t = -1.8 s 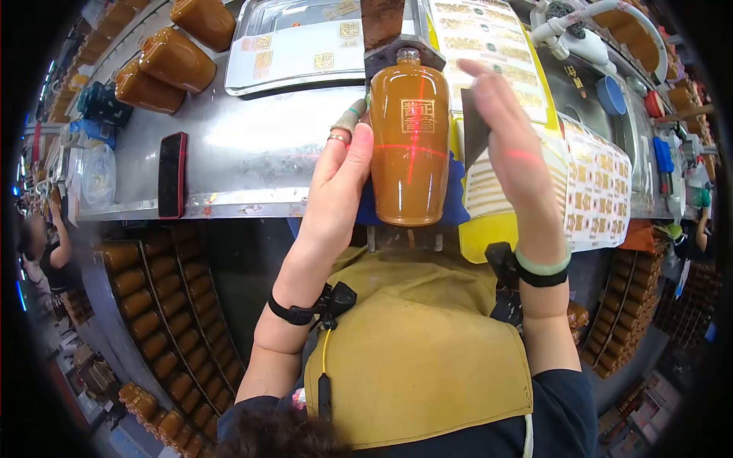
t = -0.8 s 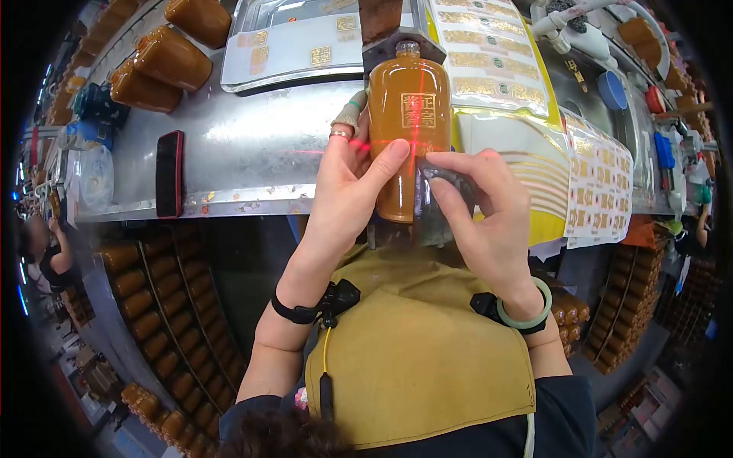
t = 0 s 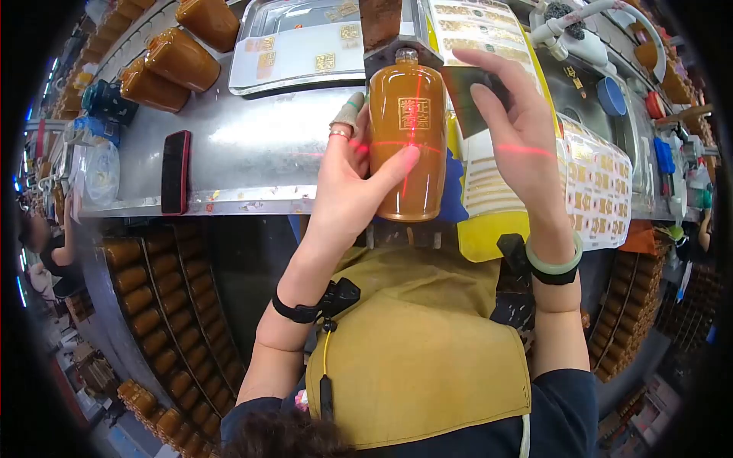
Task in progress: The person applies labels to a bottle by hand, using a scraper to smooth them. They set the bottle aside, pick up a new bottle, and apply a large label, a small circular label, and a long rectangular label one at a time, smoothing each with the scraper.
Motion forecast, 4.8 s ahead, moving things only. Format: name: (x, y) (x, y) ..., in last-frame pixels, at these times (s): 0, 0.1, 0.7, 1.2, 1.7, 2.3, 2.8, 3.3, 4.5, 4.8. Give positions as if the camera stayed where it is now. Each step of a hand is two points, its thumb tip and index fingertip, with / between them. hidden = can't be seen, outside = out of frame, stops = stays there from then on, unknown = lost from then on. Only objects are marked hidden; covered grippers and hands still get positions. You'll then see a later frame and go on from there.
dark flat scraper: (470, 97) (465, 86) (447, 147) (461, 101) (467, 91) (466, 101) (471, 98) (467, 104) (467, 104) (472, 130)
left hand: (414, 151)/(373, 97) (419, 151)/(379, 98) (410, 111)/(380, 62) (422, 159)/(373, 82) (417, 141)/(372, 82) (424, 159)/(384, 94) (367, 127)/(353, 97) (424, 152)/(386, 102) (412, 145)/(379, 95) (401, 138)/(379, 96)
right hand: (476, 88)/(463, 58) (476, 85)/(464, 48) (458, 188)/(440, 171) (413, 117)/(436, 77) (415, 103)/(432, 77) (415, 107)/(429, 73) (421, 97)/(429, 73) (412, 112)/(428, 72) (418, 110)/(431, 72) (481, 119)/(473, 92)

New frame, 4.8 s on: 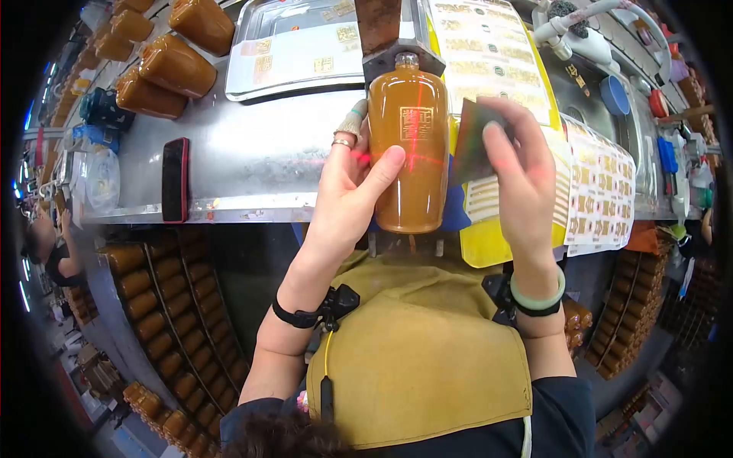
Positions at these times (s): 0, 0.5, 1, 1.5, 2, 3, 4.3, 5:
dark flat scraper: (475, 141) (436, 213) (434, 211) (505, 120) (424, 69) (400, 216) hidden (525, 97)
left hand: (402, 150)/(379, 104) (401, 148)/(376, 103) (370, 135)/(372, 110) (367, 143)/(345, 105) (420, 170)/(376, 113) (270, 137)/(325, 109) (299, 135)/(356, 118) (390, 98)/(391, 81)
right hand: (485, 129)/(476, 100) (438, 204)/(439, 178) (436, 205)/(437, 179) (519, 110)/(507, 82) (438, 91)/(422, 69) (432, 197)/(411, 197) (442, 178)/(426, 174) (536, 91)/(545, 69)

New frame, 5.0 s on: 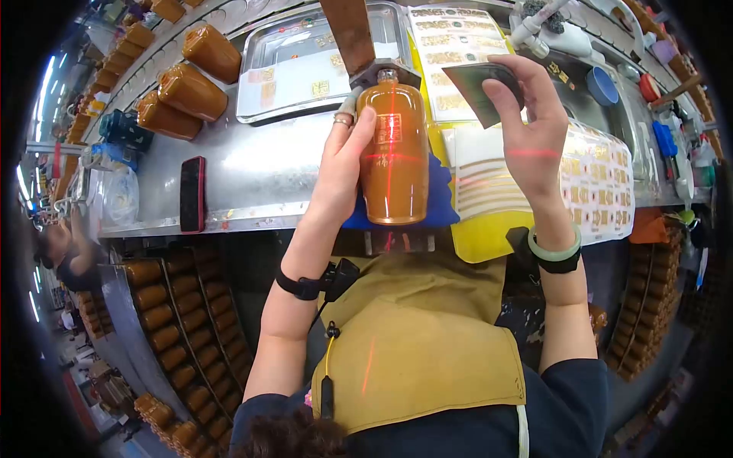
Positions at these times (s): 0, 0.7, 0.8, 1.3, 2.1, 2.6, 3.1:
dark flat scraper: (479, 89) (494, 130) (492, 132) (481, 143) (484, 149) (479, 155) (473, 156)
left hand: (369, 109)/(373, 95) (295, 98)/(353, 95) (298, 99)/(358, 99) (331, 98)/(380, 109) (359, 109)/(388, 106) (357, 109)/(386, 106) unknown
right hand: (486, 83)/(493, 61) (508, 118)/(508, 99) (505, 121)/(506, 101) (494, 130)/(489, 109) (498, 138)/(495, 117) (491, 141)/(488, 117) (486, 145)/(482, 121)

